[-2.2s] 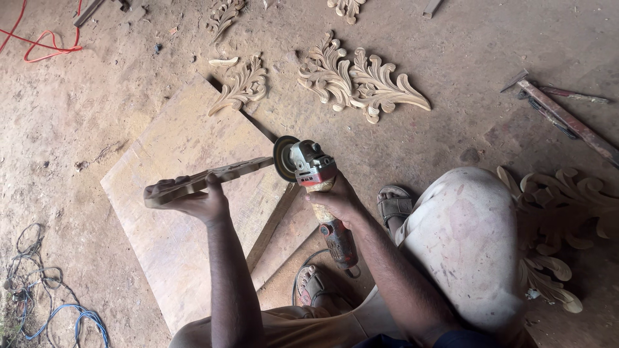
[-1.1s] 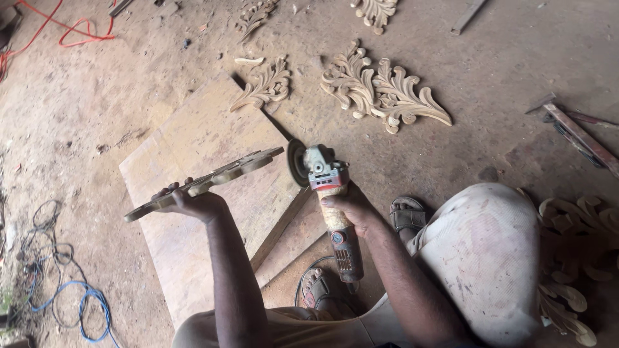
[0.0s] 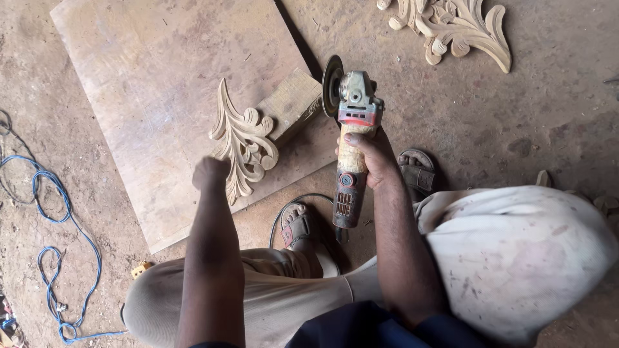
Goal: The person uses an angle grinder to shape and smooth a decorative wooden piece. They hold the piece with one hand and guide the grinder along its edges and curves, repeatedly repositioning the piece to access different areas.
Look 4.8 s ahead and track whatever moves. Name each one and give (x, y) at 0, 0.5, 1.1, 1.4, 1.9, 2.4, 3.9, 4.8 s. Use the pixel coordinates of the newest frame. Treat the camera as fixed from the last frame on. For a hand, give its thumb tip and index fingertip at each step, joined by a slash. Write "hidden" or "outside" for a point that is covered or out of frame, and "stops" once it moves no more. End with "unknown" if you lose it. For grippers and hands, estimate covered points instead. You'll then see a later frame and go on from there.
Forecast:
corded angle grinder: (353, 143) (347, 142) (323, 153) (322, 151) (326, 151) (327, 150) (191, 162) (338, 155)
carved wooden leaf ornament: (240, 145) (235, 143) (137, 110) (129, 113) (136, 109) (143, 110) hidden (185, 108)
left hand: (229, 158)/(216, 171) (220, 101)/(207, 101) (90, 101)/(57, 98) (71, 108)/(60, 112) (88, 106)/(62, 109) (95, 105)/(66, 107) (306, 4)/outside (137, 81)/(115, 93)
right hand: (347, 138)/(348, 126) (342, 136)/(344, 125) (311, 158)/(307, 130) (312, 160)/(308, 132) (310, 159)/(307, 131) (311, 159)/(309, 126) (396, 162)/(406, 124) (323, 167)/(321, 124)

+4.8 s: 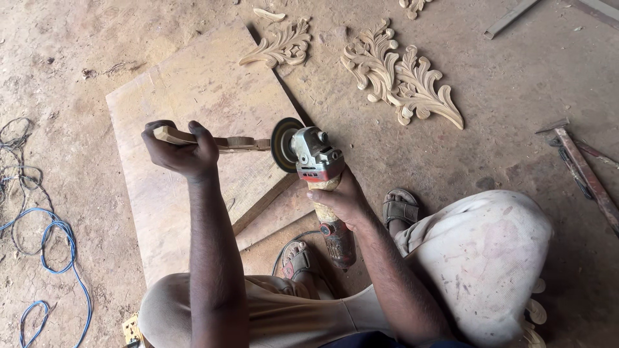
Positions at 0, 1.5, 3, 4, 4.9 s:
corded angle grinder: (323, 189) (324, 189) (330, 184) (327, 186) (351, 185)
carved wooden leaf ornament: (215, 143) (202, 143) (204, 143) (204, 142) (231, 194)
left hand: (188, 121)/(171, 128) (251, 120)/(226, 132) (174, 132)/(156, 139) (182, 130)/(167, 135) (234, 149)/(217, 152)
right hand: (311, 196)/(312, 166) (310, 195)/(320, 164) (318, 188)/(318, 162) (316, 191)/(313, 166) (341, 186)/(347, 161)

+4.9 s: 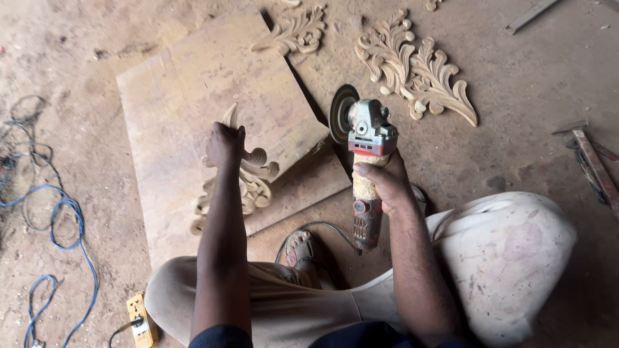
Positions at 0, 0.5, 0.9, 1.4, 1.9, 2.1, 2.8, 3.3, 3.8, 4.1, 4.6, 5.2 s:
corded angle grinder: (368, 169) (378, 150) (376, 152) (349, 172) (336, 180) (334, 180) (333, 179) (332, 180) (339, 188) (326, 184) (327, 179) (337, 171)
carved wooden leaf ornament: (240, 176) (239, 181) (229, 174) (209, 165) (221, 154) (224, 151) (225, 147) (229, 149) (219, 157) (215, 160) (222, 157) (234, 136)
left hand: (243, 130)/(226, 132) (277, 204)/(256, 173) (241, 178)/(242, 169) (241, 152)/(238, 152) (271, 148)/(270, 148) (273, 148)/(274, 149) (277, 149)/(276, 145) (281, 153)/(281, 146) (258, 154)/(251, 145) (259, 158)/(251, 148) (266, 153)/(256, 147) (251, 136)/(247, 133)
right hand: (357, 169)/(363, 144) (369, 145)/(376, 124) (366, 149)/(375, 129) (337, 173)/(345, 153) (327, 187)/(346, 162) (327, 188)/(343, 164) (326, 186)/(344, 163) (325, 190)/(344, 167) (327, 186)/(329, 171) (318, 188)/(334, 164) (319, 187)/(337, 164) (327, 175)/(337, 151)

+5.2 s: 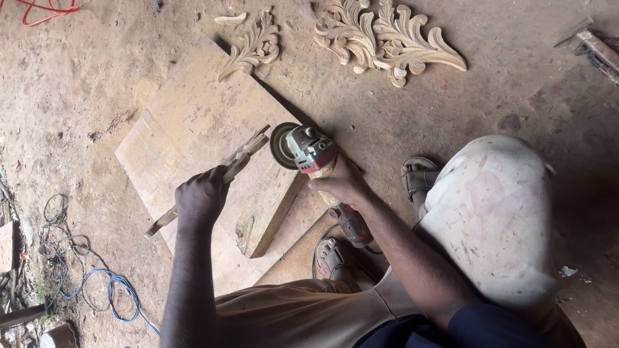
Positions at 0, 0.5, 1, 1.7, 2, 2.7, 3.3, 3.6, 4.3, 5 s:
corded angle grinder: (322, 177) (326, 172) (317, 176) (326, 162) (326, 162) (330, 160) (338, 160) (330, 163) (348, 155) (346, 158)
carved wooden leaf ornament: (213, 181) (220, 166) (224, 162) (223, 181) (230, 178) (237, 176) (232, 163) (230, 177) (215, 170) (209, 171)
left hand: (229, 175)/(225, 174) (219, 175)/(220, 169) (218, 178)/(217, 172) (233, 180)/(224, 175) (243, 175)/(234, 171) (248, 173)/(240, 169) (227, 185)/(227, 177) (235, 184)/(225, 177) (225, 189)/(228, 179) (227, 189)/(228, 178)
right hand: (312, 185)/(316, 157) (315, 177)/(315, 155) (306, 184)/(307, 152) (317, 172)/(336, 139) (317, 175)/(334, 143) (322, 172)/(338, 142) (324, 169)/(338, 135) (318, 174)/(336, 140) (334, 167)/(351, 134) (336, 176)/(351, 136)

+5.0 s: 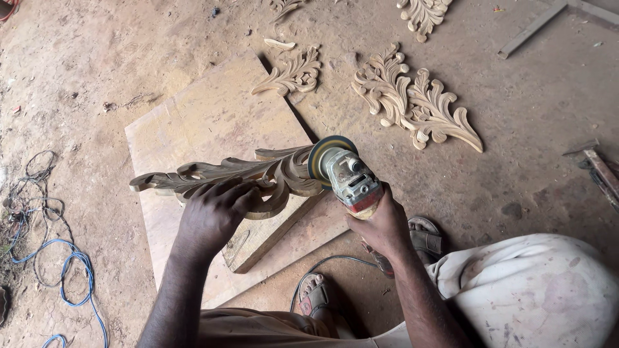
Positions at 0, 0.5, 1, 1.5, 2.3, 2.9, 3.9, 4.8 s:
corded angle grinder: (362, 206) (361, 205) (370, 198) (368, 200) (385, 193) (389, 195) (375, 231) (343, 244)
carved wooden leaf ornament: (237, 179) (235, 175) (229, 170) (240, 174) (252, 162) (255, 165) (269, 214) (268, 219)
left hand: (247, 201)/(253, 191) (253, 202)/(259, 188) (256, 201)/(261, 183) (253, 194)/(257, 183) (227, 181)/(223, 168) (230, 189)/(223, 175) (254, 219)/(248, 217) (267, 222)/(262, 219)
right hand: (348, 219)/(371, 187) (346, 220)/(369, 188) (352, 212)/(377, 182) (350, 216)/(372, 184) (371, 198)/(383, 167) (375, 198)/(388, 168) (362, 230)/(368, 213) (330, 245)/(337, 232)

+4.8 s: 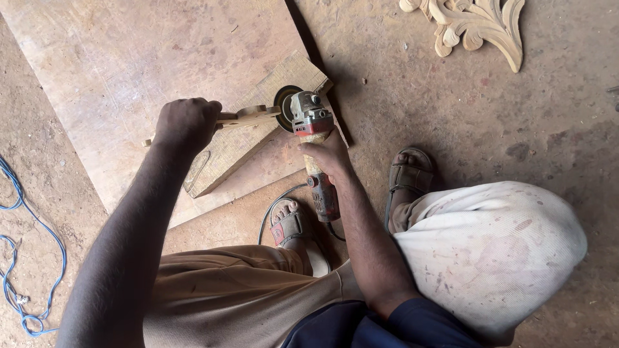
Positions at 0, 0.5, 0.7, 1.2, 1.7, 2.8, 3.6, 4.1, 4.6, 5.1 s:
corded angle grinder: (314, 147) (313, 144) (314, 144) (322, 147) (333, 148) (366, 130) (385, 125) (393, 142) (350, 150) (315, 138)
carved wooden leaf ornament: (221, 120) (223, 121) (224, 120) (221, 125) (215, 126) (194, 121) (215, 120) (207, 119) (197, 43) (278, 50)
left hand: (219, 123)/(212, 119) (222, 123)/(216, 118) (222, 122)/(216, 118) (222, 127)/(216, 123) (219, 123)/(216, 123) (177, 129)/(169, 135) (183, 109)/(197, 114) (218, 119)/(193, 111) (171, 78)/(153, 63) (249, 93)/(235, 80)
right hand: (300, 148)/(307, 132) (298, 147)/(304, 132) (299, 147)/(307, 131) (309, 150)/(327, 129) (320, 153)/(342, 135) (382, 114)/(362, 105) (413, 109)/(376, 103) (416, 129)/(389, 121) (337, 151)/(341, 125) (309, 153)/(333, 122)

